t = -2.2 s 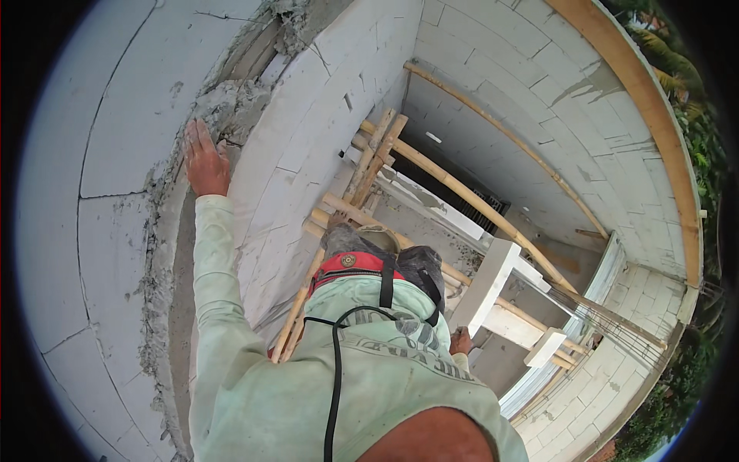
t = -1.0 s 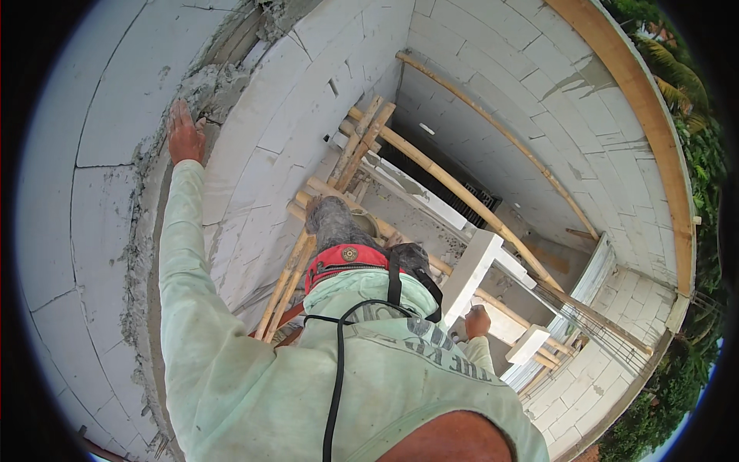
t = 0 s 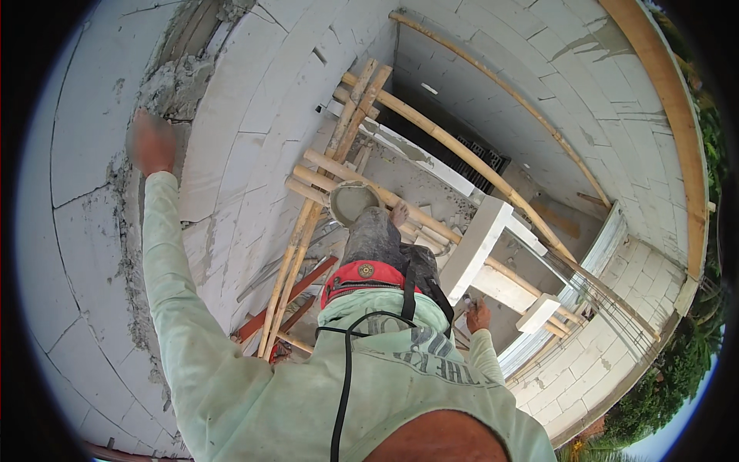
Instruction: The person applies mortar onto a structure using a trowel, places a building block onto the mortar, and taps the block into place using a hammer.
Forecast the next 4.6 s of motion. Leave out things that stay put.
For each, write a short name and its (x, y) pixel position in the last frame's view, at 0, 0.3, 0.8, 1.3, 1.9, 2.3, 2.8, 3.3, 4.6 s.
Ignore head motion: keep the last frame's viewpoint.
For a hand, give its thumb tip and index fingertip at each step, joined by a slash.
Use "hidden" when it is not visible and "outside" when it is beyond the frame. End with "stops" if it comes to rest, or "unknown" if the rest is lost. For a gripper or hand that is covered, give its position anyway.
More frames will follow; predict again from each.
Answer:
pointed trowel with wooden handle: hidden (367, 210) (367, 210) (367, 210) (367, 210) (367, 210) (360, 211) (370, 206) (384, 132)
left hand: (167, 116)/(143, 104) (155, 122)/(132, 113) (152, 123)/(126, 114) (150, 129)/(123, 120) (387, 222)/(393, 220) (370, 239)/(369, 235) (388, 256)/(388, 249) (389, 258)/(389, 250) (384, 254)/(385, 248)
right hand: (473, 301)/(473, 301) (464, 294)/(466, 290) (454, 299)/(455, 294) (429, 250)/(427, 245) (394, 227)/(392, 223) (393, 215)/(397, 209) (364, 221)/(369, 219) (385, 222)/(388, 215) (398, 148)/(399, 136)

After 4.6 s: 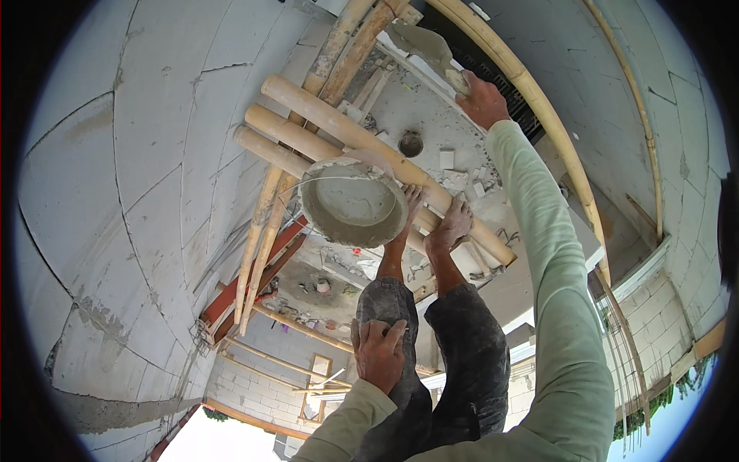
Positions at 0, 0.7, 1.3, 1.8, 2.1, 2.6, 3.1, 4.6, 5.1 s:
pointed trowel with wooden handle: (436, 58) (448, 85) (386, 57) (404, 79) (422, 90) (427, 91) (478, 133) (363, 219) (386, 218)
left hand: (401, 333)/(404, 322) (398, 333)/(401, 321) (386, 334)/(388, 324) (385, 333)/(386, 322) (383, 333)/(385, 322) (384, 332)/(386, 321) (384, 333)/(388, 323) (400, 334)/(402, 324) (397, 333)/(400, 324)
right hand: (458, 96)/(463, 73) (450, 131)/(461, 116) (377, 81)/(381, 88) (398, 109)/(397, 115) (421, 123)/(408, 128) (407, 122)/(426, 121) (460, 162)/(470, 165) (391, 245)/(395, 230) (429, 250)/(427, 228)

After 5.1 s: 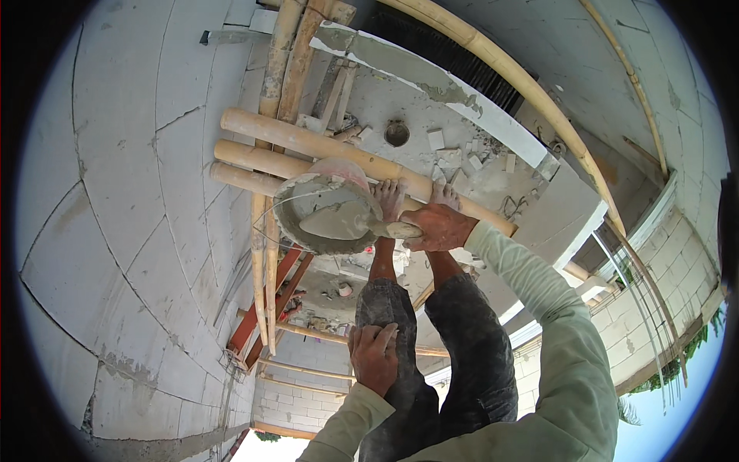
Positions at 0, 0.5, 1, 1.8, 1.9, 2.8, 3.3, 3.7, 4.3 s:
pointed trowel with wooden handle: (358, 223) (478, 103) (474, 108) (468, 119) (479, 123) (327, 69) (326, 59) (340, 66) (303, 55)
right hand: (412, 244)/(407, 222) (501, 148)/(505, 131) (488, 144)/(493, 124) (478, 158)/(485, 153) (477, 161)/(483, 159) (333, 95)/(339, 98) (323, 83)/(331, 91) (327, 93)/(334, 99) (300, 80)/(309, 89)

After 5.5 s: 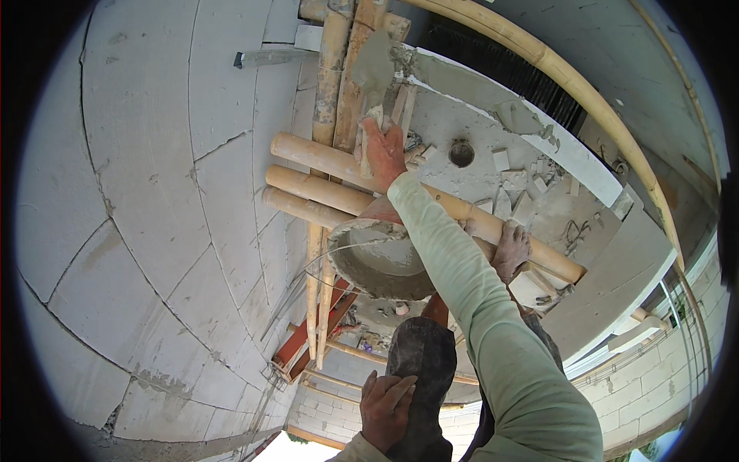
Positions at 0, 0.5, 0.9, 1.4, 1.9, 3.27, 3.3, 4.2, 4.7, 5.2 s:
pointed trowel with wooden handle: (373, 83) (397, 78) (405, 105) (456, 106) (432, 106) (548, 151) (549, 148) (414, 265) (430, 199) (440, 66)
right hand: (364, 113)/(366, 127) (381, 117)/(385, 120) (426, 169)/(433, 149) (473, 154)/(481, 152) (431, 141)/(444, 143) (536, 193)/(554, 187) (536, 193)/(554, 188) (446, 292)/(453, 271) (491, 246)/(484, 202) (481, 95)/(477, 76)

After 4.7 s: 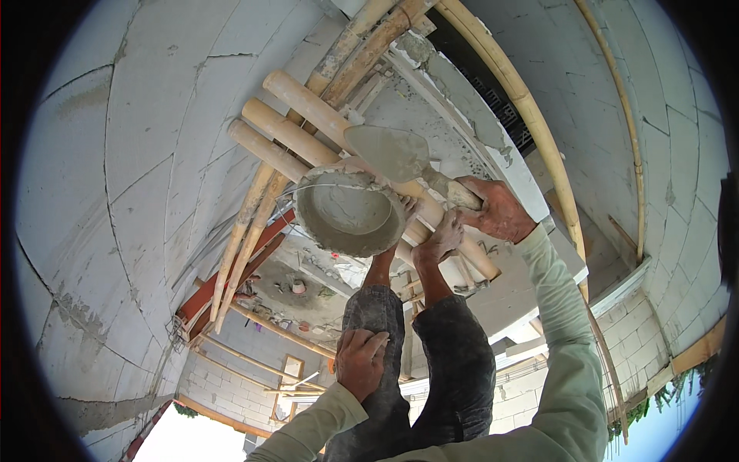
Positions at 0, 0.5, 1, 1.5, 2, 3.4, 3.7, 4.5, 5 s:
pointed trowel with wooden handle: (413, 165) (449, 73) (441, 78) (448, 76) (421, 204) (439, 242) (559, 261) (605, 290) (597, 268)
left hand: (383, 343)/(385, 333) (381, 341)/(384, 333) (381, 341)/(384, 333) (384, 341)/(386, 330) (387, 334)/(390, 326) (373, 328)/(376, 320) (373, 320)/(375, 311) (379, 311)/(381, 302) (378, 314)/(380, 306)
right hand: (455, 212)/(454, 180) (469, 105)/(473, 91) (451, 108)/(466, 99) (450, 113)/(467, 104) (441, 251)/(451, 223) (454, 269)/(452, 243) (551, 293)/(556, 276) (596, 315)/(602, 304) (595, 284)/(597, 280)

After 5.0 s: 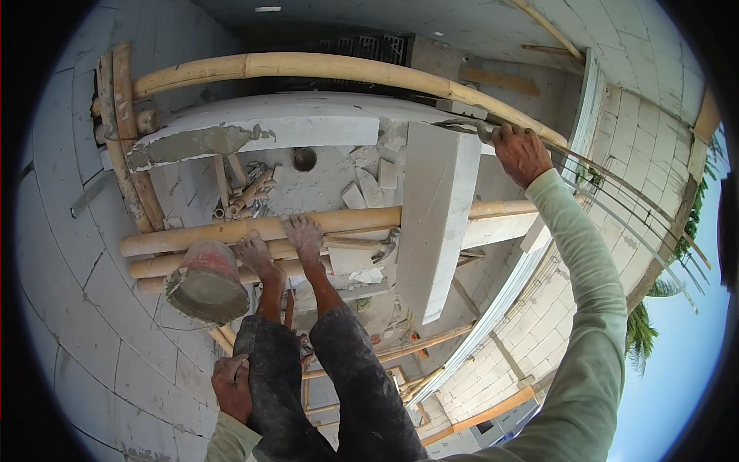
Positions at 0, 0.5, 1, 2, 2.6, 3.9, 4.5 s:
pointed trowel with wooden handle: (476, 127) (501, 119) (519, 152) (473, 142) (233, 308) (228, 292) (228, 292)
left hand: (244, 364)/(245, 356) (246, 364)/(248, 357) (250, 366)/(251, 358) (255, 368)/(254, 360) (265, 375)/(260, 365) (262, 368)/(261, 359) (268, 361)/(269, 355)
right hand: (507, 141)/(506, 133) (532, 145)/(528, 131) (555, 186)/(549, 164) (517, 167)/(512, 147) (286, 322)/(277, 299) (430, 247)/(470, 225) (431, 244)/(465, 231)

